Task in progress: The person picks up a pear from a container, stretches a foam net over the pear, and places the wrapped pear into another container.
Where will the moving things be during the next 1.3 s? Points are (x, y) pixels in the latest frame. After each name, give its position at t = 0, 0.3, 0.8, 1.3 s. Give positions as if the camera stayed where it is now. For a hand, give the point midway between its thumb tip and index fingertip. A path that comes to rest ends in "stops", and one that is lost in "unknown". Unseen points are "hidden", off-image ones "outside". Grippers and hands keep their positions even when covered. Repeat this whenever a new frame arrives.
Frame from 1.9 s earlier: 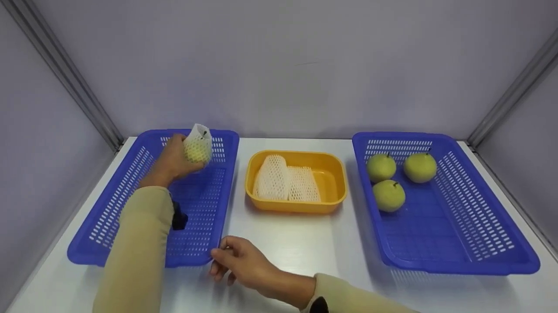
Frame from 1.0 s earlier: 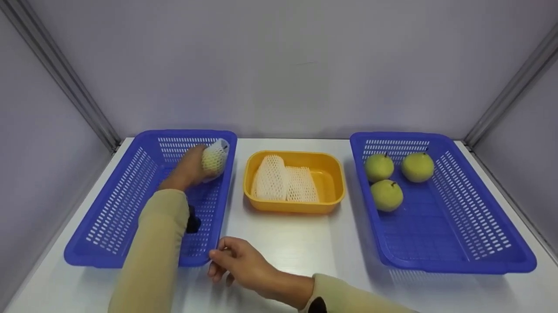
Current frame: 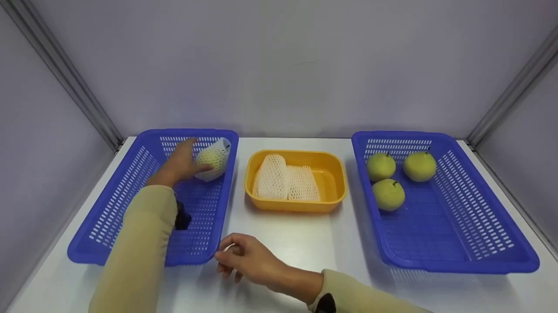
left hand: (205, 151) (193, 136) (191, 136) (213, 146)
right hand: (218, 251) (233, 242) (268, 222) (313, 191)

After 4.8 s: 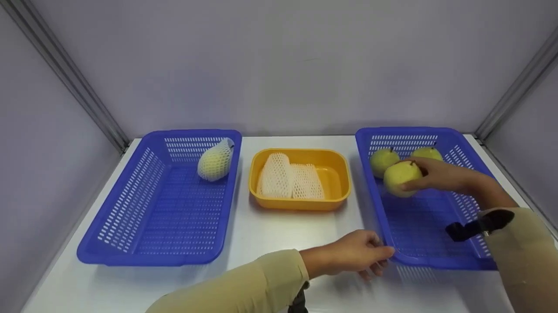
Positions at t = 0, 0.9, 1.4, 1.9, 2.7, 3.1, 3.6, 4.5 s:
yellow-green pear: (402, 178) (370, 189) (353, 194) (340, 210) (314, 259) (307, 254) (306, 245) (305, 245)
left hand: (388, 251) (353, 190) (347, 187) (336, 204) (312, 254) (307, 251) (304, 243) (303, 242)
right hand: (398, 175) (366, 185) (355, 187) (348, 204) (320, 253) (314, 247) (314, 237) (329, 209)

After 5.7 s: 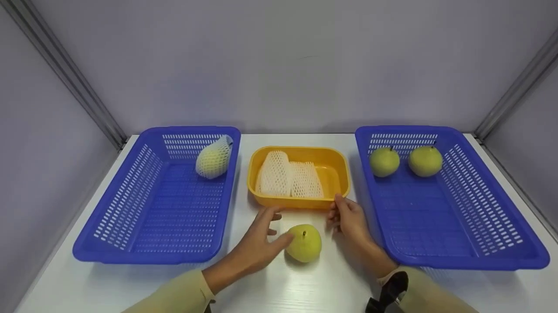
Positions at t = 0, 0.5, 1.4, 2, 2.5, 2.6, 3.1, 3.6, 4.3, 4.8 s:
white foam net sleeve: (276, 173) (276, 173) (278, 172) (281, 169) (281, 153) (279, 150) (286, 149) (310, 178) (309, 208) (316, 213)
left hand: (293, 216) (276, 157) (280, 174) (275, 167) (274, 153) (274, 151) (282, 148) (311, 178) (311, 199) (306, 199)
right hand: (333, 200) (334, 200) (333, 200) (333, 201) (333, 203) (332, 205) (321, 213) (318, 205) stops

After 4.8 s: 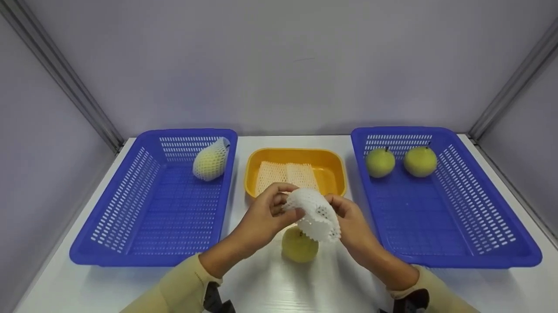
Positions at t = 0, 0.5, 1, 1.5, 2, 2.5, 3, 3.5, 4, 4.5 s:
white foam net sleeve: (313, 214) (316, 215) (314, 227) (305, 234) (302, 237) stops
left hand: (303, 200) (297, 199) (294, 207) (291, 219) (288, 224) (286, 222) (294, 233) (297, 237) (297, 243) (299, 234)

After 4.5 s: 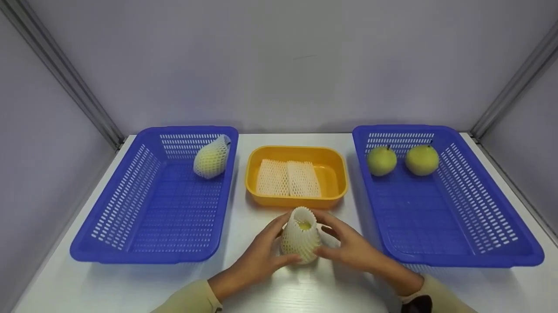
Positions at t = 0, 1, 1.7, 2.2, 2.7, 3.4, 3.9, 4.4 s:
yellow-green pear: (301, 243) (299, 243) (299, 237) (300, 225) stops
white foam net sleeve: (301, 236) (299, 240) (299, 232) (300, 222) stops
left hand: (300, 232) (301, 237) (298, 233) (297, 217) (296, 218) (292, 215) (293, 215) (288, 211)
right hand: (309, 229) (308, 237) (306, 231) (314, 216) stops

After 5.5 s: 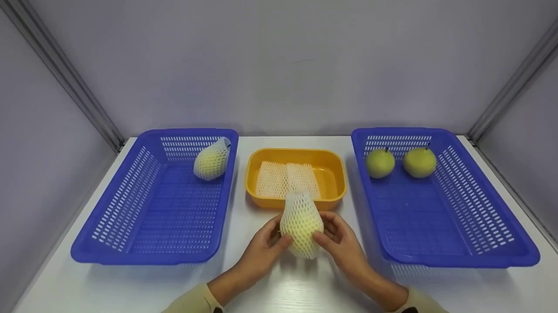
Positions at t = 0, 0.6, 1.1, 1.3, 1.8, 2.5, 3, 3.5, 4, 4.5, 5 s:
left hand: (291, 218) (287, 214) (287, 213) (285, 213) (289, 215) (288, 214) (288, 214) (287, 213) (294, 216) (298, 228) (299, 228)

